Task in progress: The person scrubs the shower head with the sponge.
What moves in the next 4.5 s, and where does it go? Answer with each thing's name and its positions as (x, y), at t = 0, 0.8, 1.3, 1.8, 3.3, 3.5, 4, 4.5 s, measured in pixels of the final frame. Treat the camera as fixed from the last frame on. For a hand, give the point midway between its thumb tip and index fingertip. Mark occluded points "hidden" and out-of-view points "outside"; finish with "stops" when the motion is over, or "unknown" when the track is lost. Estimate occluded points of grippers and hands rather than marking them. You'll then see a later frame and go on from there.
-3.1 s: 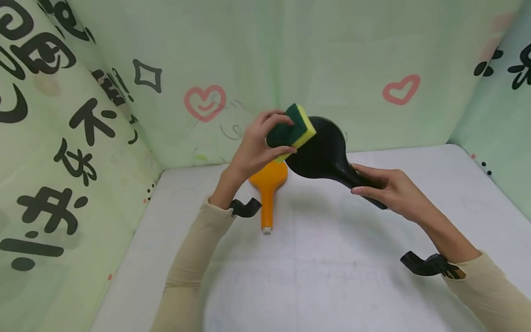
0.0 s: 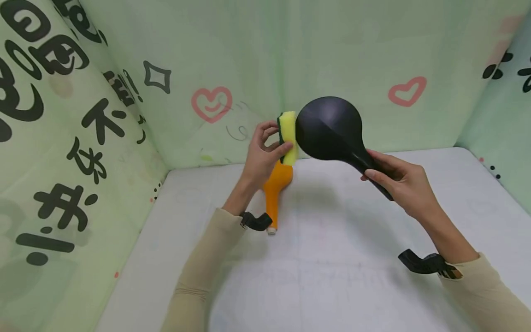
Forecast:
black shower head: (337, 138) (329, 121) (332, 122) (333, 127) (319, 141) (313, 145) (313, 144) (311, 148)
yellow and green sponge: (288, 136) (306, 130) (311, 127) (314, 122) hidden (271, 111) (272, 110) (268, 124)
left hand: (293, 134) (318, 137) (319, 135) (318, 132) unknown
right hand: (368, 164) (347, 151) (343, 149) (343, 149) (337, 166) (342, 175) (347, 176) (349, 172)

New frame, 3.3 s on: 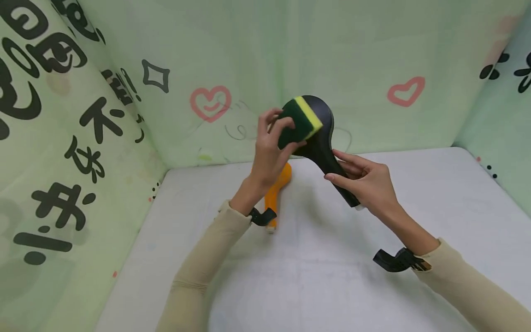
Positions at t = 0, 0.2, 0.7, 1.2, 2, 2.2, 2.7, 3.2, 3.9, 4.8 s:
black shower head: (318, 141) (312, 145) (312, 144) (310, 148) (319, 155) (319, 162) (319, 164) (335, 155) (336, 156) (326, 178)
yellow and green sponge: hidden (270, 110) (271, 109) (267, 123) (286, 126) (274, 137) (270, 139) (288, 138) (300, 139) (335, 152)
right hand: (336, 166) (341, 174) (346, 175) (348, 172) (355, 173) (358, 181) (353, 179) (362, 174) (362, 175) (350, 183)

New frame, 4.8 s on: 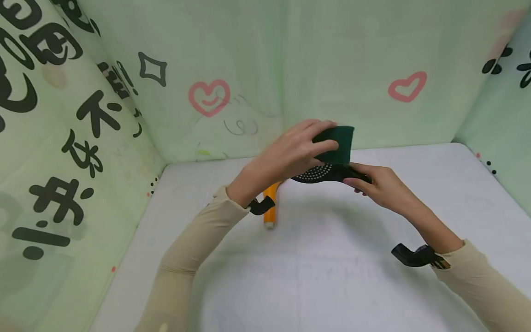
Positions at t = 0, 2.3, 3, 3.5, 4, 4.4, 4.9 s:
black shower head: (325, 172) (326, 110) (316, 128) (314, 135) stops
yellow and green sponge: (335, 145) (301, 133) (294, 101) (302, 106) (312, 122) (270, 93) (266, 115)
left hand: (332, 155) (301, 129) (302, 111) (312, 117) (315, 132) (282, 104) (269, 114)
right hand: (349, 176) (328, 151) (328, 154) (326, 155) (329, 154) (336, 157) (340, 158)

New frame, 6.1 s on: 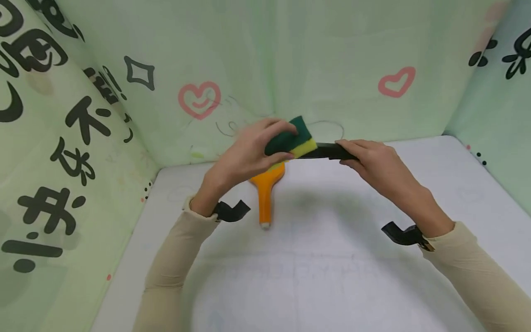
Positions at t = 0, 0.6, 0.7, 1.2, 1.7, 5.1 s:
black shower head: (324, 151) (322, 157) (322, 155) (313, 149) (307, 118) (301, 161)
yellow and green sponge: (292, 140) (323, 137) (322, 135) (323, 135) (318, 129) (295, 143)
left hand: (302, 150) (322, 148) (323, 147) (326, 144) (325, 141) (296, 140)

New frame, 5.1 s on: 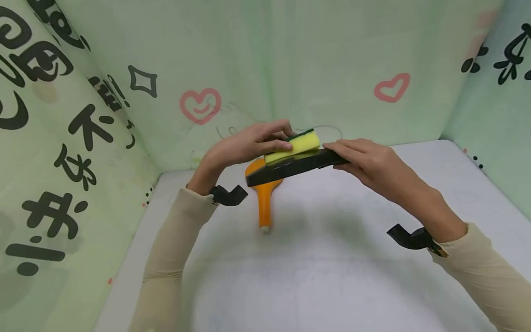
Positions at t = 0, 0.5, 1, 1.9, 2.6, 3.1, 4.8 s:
black shower head: (300, 165) (319, 165) (323, 166) (325, 178) (329, 177) (327, 171) (307, 140)
yellow and green sponge: (294, 147) (296, 154) (285, 167) (299, 187) (310, 183) (301, 169) (267, 130)
left hand: (295, 144) (301, 157) (297, 170) (308, 195) (316, 197) (306, 184) (284, 144)
right hand: (339, 158) (348, 150) (354, 153) (350, 171) (353, 175) (355, 176) (318, 173)

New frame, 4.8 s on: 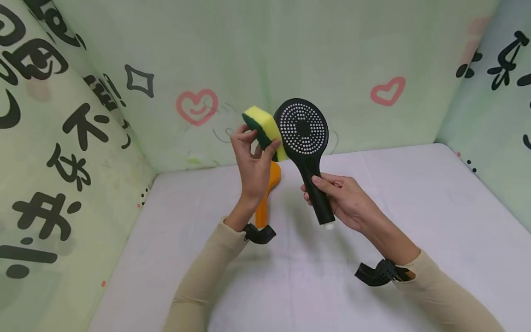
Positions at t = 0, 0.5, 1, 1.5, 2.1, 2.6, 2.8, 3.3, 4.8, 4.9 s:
black shower head: (304, 141) (307, 116) (312, 109) (309, 139) (314, 148) (313, 149) (311, 146) (315, 156) (313, 142) (311, 147)
yellow and green sponge: (265, 131) (277, 132) (270, 124) (263, 114) (267, 130) (269, 133) (267, 131) (278, 135) (278, 138) (267, 132)
left hand: (283, 145) (286, 135) unknown
right hand: (315, 173) (314, 161) (315, 158) (338, 161) (348, 163) (348, 159) (348, 157) (344, 174) (335, 169) (335, 172)

